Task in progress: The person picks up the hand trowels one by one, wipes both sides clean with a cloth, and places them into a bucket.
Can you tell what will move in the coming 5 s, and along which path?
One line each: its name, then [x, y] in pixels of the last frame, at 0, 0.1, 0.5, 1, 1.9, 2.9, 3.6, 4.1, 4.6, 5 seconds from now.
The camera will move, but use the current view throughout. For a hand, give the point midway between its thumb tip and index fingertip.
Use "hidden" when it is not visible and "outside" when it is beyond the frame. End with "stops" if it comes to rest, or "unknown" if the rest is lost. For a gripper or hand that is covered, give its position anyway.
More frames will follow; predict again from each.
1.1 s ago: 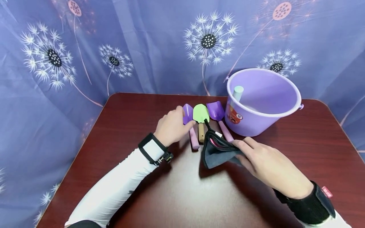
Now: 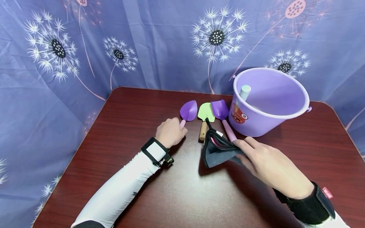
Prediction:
dark gray and pink cloth: [218, 150] [218, 149] [216, 138] [213, 131] [218, 126] [228, 117] [215, 127] [211, 132] [214, 131] [222, 126]
pointed purple trowel with pink handle: [185, 119] [181, 116] [177, 107] [191, 115] [199, 124] [195, 115] [197, 117] [201, 118] [203, 118] [200, 116]
left hand: [183, 129] [179, 126] [171, 119] [183, 123] [187, 131] [179, 125] [184, 127] [186, 128] [187, 128] [185, 126]
right hand: [235, 151] [236, 150] [236, 140] [234, 130] [235, 122] [250, 118] [233, 127] [227, 131] [231, 130] [237, 126]

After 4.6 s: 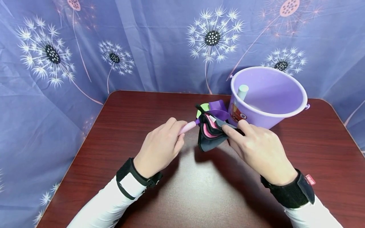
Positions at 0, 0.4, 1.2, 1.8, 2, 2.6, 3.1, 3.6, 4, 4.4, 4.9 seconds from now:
dark gray and pink cloth: [212, 132] [220, 127] [225, 122] [215, 130] [212, 133] [209, 139] [213, 137] [222, 130] [225, 128] [225, 127] [219, 130]
pointed purple trowel with pink handle: [198, 122] [194, 119] [191, 115] [194, 116] [196, 118] [200, 119] [199, 119] [194, 117] [193, 117] [193, 119] [197, 124]
left hand: [185, 130] [182, 128] [178, 124] [181, 126] [183, 127] [187, 128] [186, 129] [182, 127] [180, 127] [180, 127] [184, 130]
right hand: [229, 130] [235, 127] [245, 122] [233, 129] [229, 132] [225, 138] [229, 134] [240, 129] [244, 127] [243, 127] [238, 130]

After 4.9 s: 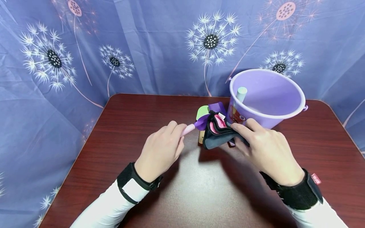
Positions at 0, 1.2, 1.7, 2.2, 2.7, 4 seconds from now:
dark gray and pink cloth: [218, 131] [210, 137] [217, 132] [223, 128] [226, 126] [210, 140]
pointed purple trowel with pink handle: [196, 125] [197, 128] [198, 126] [194, 121] [193, 119] [191, 112]
left hand: [184, 132] [186, 135] [185, 133] [181, 129] [179, 129] [178, 125]
right hand: [237, 132] [228, 136] [235, 131] [242, 127] [245, 127] [226, 139]

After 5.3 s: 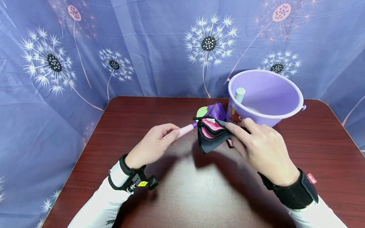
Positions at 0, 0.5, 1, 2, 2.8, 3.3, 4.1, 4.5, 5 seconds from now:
dark gray and pink cloth: [212, 135] [220, 125] [225, 119] [216, 127] [208, 136] [213, 134] [223, 123] [224, 122] [219, 125]
right hand: [231, 130] [240, 124] [246, 121] [236, 128] [228, 135] [230, 131] [244, 123] [244, 123] [239, 126]

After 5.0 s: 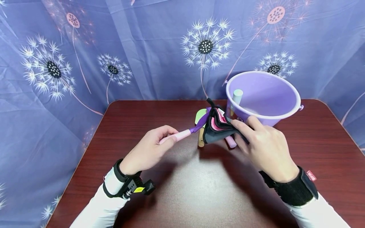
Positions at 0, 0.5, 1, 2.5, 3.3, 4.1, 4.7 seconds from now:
dark gray and pink cloth: [217, 127] [213, 131] [208, 137] [218, 128] [218, 127] [210, 136] [208, 139]
right hand: [236, 127] [232, 131] [228, 135] [237, 126] [236, 128] [228, 134] [225, 138]

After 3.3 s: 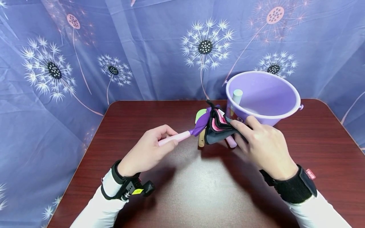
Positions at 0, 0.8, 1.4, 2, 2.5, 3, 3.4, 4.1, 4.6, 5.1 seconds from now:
dark gray and pink cloth: [218, 127] [210, 136] [208, 139] [219, 128] [220, 127] [217, 128] [212, 133] [207, 140] [206, 143] [213, 138]
right hand: [236, 128] [228, 134] [225, 137] [235, 128] [238, 127] [234, 130] [230, 132] [225, 138] [224, 140] [229, 134]

